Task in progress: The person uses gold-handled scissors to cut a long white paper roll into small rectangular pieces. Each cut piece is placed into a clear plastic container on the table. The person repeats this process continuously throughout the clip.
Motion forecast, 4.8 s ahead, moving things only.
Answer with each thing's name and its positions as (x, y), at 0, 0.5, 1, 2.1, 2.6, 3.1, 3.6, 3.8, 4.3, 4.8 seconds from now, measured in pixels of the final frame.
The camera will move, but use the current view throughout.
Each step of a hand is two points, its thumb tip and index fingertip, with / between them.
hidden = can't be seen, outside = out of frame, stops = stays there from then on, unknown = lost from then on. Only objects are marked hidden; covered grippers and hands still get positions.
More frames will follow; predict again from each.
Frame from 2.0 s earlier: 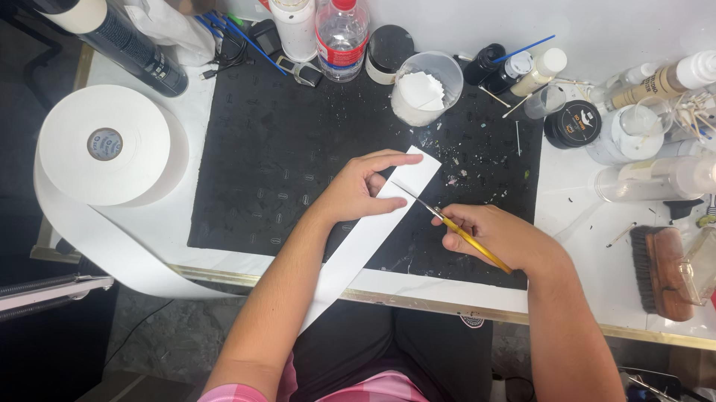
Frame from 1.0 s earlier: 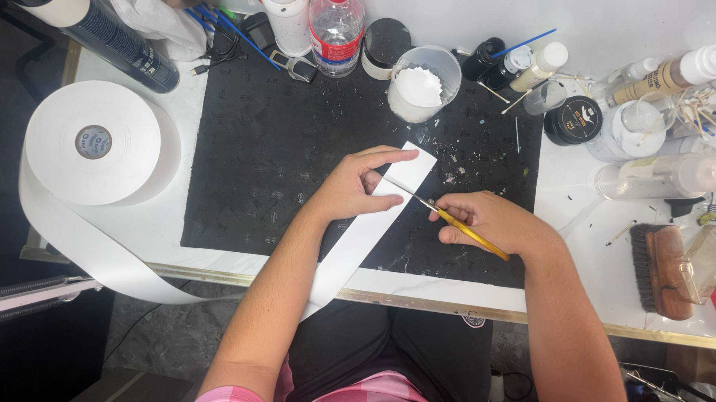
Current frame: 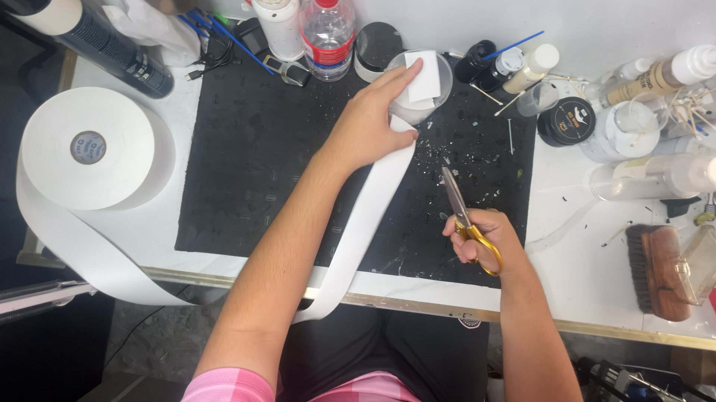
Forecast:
gold-handled scissors: (467, 223) (463, 225) (481, 201) (472, 242) (461, 222) (462, 225) (467, 230) (467, 230) (483, 186) (495, 188)
long white paper strip on a roll: (370, 207) (363, 207) (393, 240) (374, 243) (374, 242) (376, 242) (371, 210) (373, 204) (394, 242) (392, 226)
small white paper piece: hidden hidden hidden hidden hidden (435, 165) (421, 85) (426, 84) hidden hidden
left hand: (412, 136)/(424, 56) (394, 134)/(417, 93) (428, 177)/(412, 158) (410, 207)/(431, 171) (409, 209)/(429, 171) (409, 209)/(430, 165) (414, 139)/(424, 83) (420, 136)/(437, 84) (437, 192)/(435, 166) (407, 186)/(425, 155)
right hand: (472, 251)/(448, 234) (459, 252)/(445, 235) (454, 229)/(464, 205) (466, 276)/(459, 247) (453, 253)/(450, 231) (453, 251)/(457, 237) (464, 256)/(456, 243) (463, 250)/(454, 240) (444, 199)/(459, 181) (483, 201)/(470, 186)

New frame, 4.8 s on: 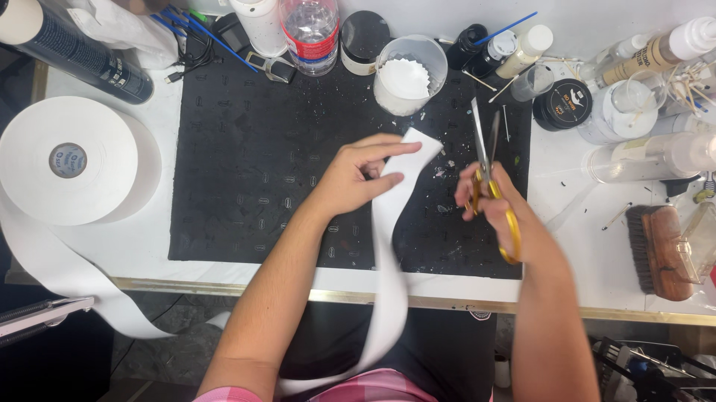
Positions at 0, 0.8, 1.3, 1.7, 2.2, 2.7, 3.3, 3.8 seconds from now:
gold-handled scissors: (489, 179) (462, 208) (459, 202) (458, 210) (467, 209) (470, 204) (466, 169) (458, 199)
long white paper strip on a roll: (385, 223) (395, 224) (393, 226) (393, 206) (389, 209) (419, 219) (447, 240) (410, 212)
small white paper piece: hidden hidden hidden (391, 107) (404, 62) (402, 72) hidden hidden
left hand: (398, 182)/(415, 148) (397, 209)/(420, 164) (399, 209)/(422, 162) (394, 170)/(398, 99) (393, 140)/(414, 78) (393, 140)/(396, 93) (418, 186)/(413, 144) (408, 158)/(406, 134)
right hand: (477, 193)/(463, 178) (467, 236)/(443, 214) (456, 236)/(447, 209) (461, 232)/(447, 220) (462, 236)/(449, 217) (464, 221)/(450, 206) (429, 199)/(445, 171) (417, 224)/(439, 199)

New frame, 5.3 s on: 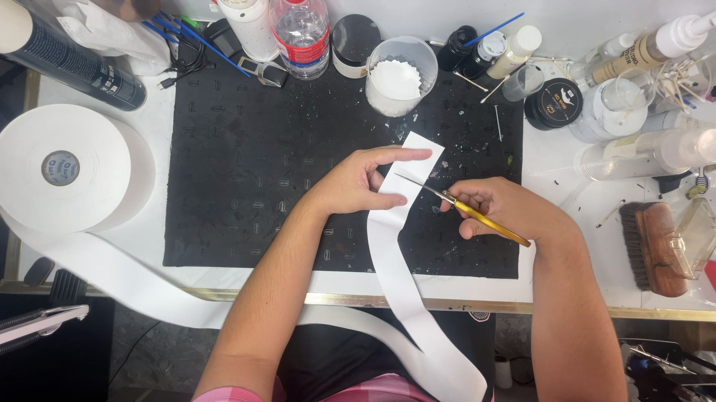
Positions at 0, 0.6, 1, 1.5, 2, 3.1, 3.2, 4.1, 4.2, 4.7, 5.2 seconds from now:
gold-handled scissors: (459, 205) (456, 201) (458, 207) (465, 203) (457, 170) (481, 214) (470, 211) (451, 199) (451, 196) (470, 199) (473, 182)
long white paper strip on a roll: (384, 234) (386, 236) (386, 214) (412, 210) (411, 224) (382, 239) (381, 239) (376, 241) (375, 238) (390, 196) (387, 212)
small white paper piece: hidden (418, 156) (385, 100) (405, 80) hidden hidden hidden hidden hidden hidden hidden
small white paper piece: hidden hidden hidden hidden hidden hidden hidden (415, 152) (413, 145) (400, 57) (404, 58)
left hand: (398, 205)/(426, 155) (399, 205)/(425, 153) (386, 165)/(393, 93) (393, 127)/(425, 64) (429, 168)/(428, 134) (391, 205)/(420, 150) (394, 206)/(421, 150) (392, 207)/(418, 146) (392, 202)/(415, 138) (399, 128)/(405, 46) (399, 150)/(409, 88)
right hand: (453, 241)/(445, 212) (445, 230)/(453, 211) (458, 231)/(445, 217) (481, 232)/(446, 212) (421, 188)/(434, 171) (477, 239)/(465, 220) (466, 233)/(452, 215) (447, 228)/(448, 211) (453, 213)/(449, 207) (481, 224)/(450, 207) (452, 195)/(450, 176)

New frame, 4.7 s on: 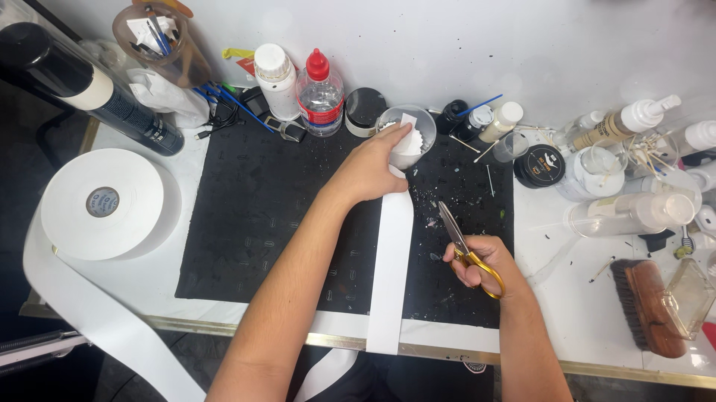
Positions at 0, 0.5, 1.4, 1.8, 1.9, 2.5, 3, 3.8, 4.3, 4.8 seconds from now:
gold-handled scissors: (467, 254) (469, 237) (458, 215) (476, 263) (471, 258) (450, 244) (459, 242) (480, 242) (467, 226) (461, 229)
long white paper strip on a roll: (393, 246) (389, 259) (394, 265) (382, 277) (380, 278) (375, 285) (378, 280) (418, 254) (415, 280) (404, 271)
small white paper piece: hidden hidden hidden hidden hidden hidden (407, 189) (408, 139) hidden hidden
left hand: (403, 187)/(410, 122) (402, 205)/(411, 155) (406, 236)/(416, 214) (395, 247)/(414, 203) (395, 251)/(415, 205) (395, 253)/(415, 201) (397, 245)/(409, 183) (421, 206)/(432, 163) (424, 239)/(427, 217) (419, 230)/(424, 214)
right hand: (476, 277)/(448, 260) (449, 248)/(449, 231) (427, 228)/(438, 214) (471, 288)/(460, 264) (471, 266)/(457, 260) (445, 272)/(439, 251) (459, 274)/(454, 256) (463, 258)/(458, 240) (433, 235)/(448, 220) (435, 242)/(442, 227)

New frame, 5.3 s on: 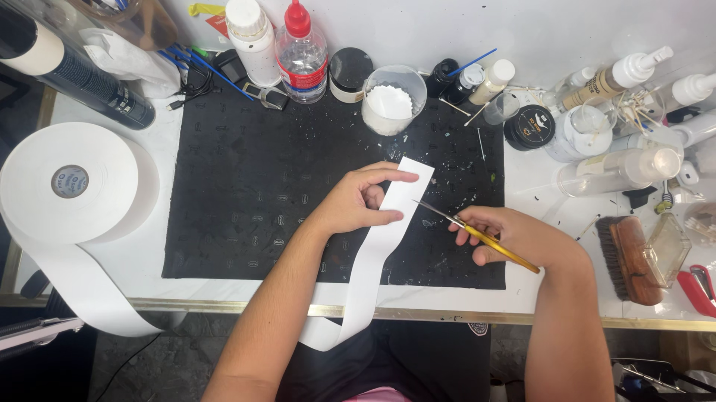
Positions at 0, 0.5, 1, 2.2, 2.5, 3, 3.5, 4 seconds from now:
gold-handled scissors: (469, 229) (448, 223) (447, 220) (459, 221) (463, 222) (468, 216) (470, 206) (461, 204)
long white paper strip on a roll: (371, 255) (370, 256) (370, 256) (414, 227) (432, 224) (432, 227) (395, 216) (406, 256)
left hand: (397, 221)/(413, 181) (396, 221)/(413, 177) (396, 222)/(413, 176) (369, 150)/(381, 100) (374, 138)/(379, 94) (376, 153)/(389, 98) (404, 163)/(418, 107) (410, 211)/(397, 186)
right hand: (469, 262)/(453, 233) (448, 256)/(435, 230) (441, 248)/(440, 228) (470, 247)/(441, 230) (472, 246)/(443, 230) (467, 244)/(446, 221) (450, 224)/(447, 205) (423, 207)/(442, 195)

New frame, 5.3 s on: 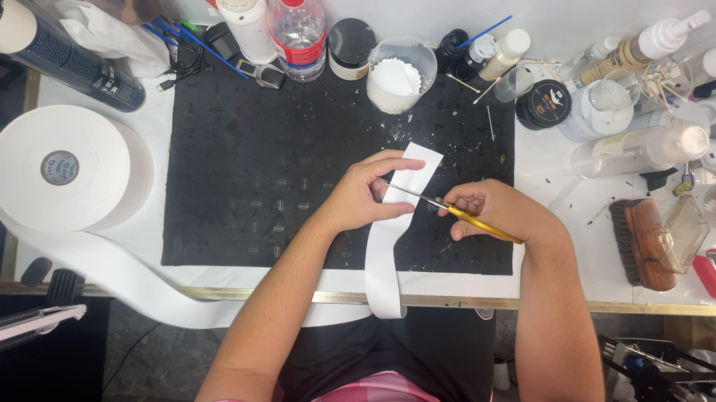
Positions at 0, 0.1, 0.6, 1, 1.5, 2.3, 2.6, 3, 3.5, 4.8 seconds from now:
gold-handled scissors: (451, 209) (452, 209) (463, 214) (466, 212) (463, 188) (484, 219) (461, 213) (456, 209) (456, 209) (462, 189)
long white paper strip on a roll: (381, 243) (383, 244) (390, 209) (398, 216) (410, 245) (378, 229) (380, 239) (379, 239) (377, 240) (387, 248)
left hand: (410, 214)/(421, 166) (410, 214)/(421, 166) (409, 145)/(406, 72) (384, 128)/(413, 64) (433, 189)/(424, 137) (396, 186)/(410, 151) (401, 205)/(421, 161) (401, 207)/(421, 163) (399, 205)/(419, 156) (430, 184)/(421, 149)
right hand: (448, 239)/(443, 218) (448, 239)/(446, 219) (458, 225)/(452, 226) (473, 237)/(450, 221) (431, 204)/(441, 185) (475, 250)/(465, 217) (458, 244)/(449, 219) (452, 242)/(445, 217) (454, 241)/(455, 217) (431, 210)/(444, 188)

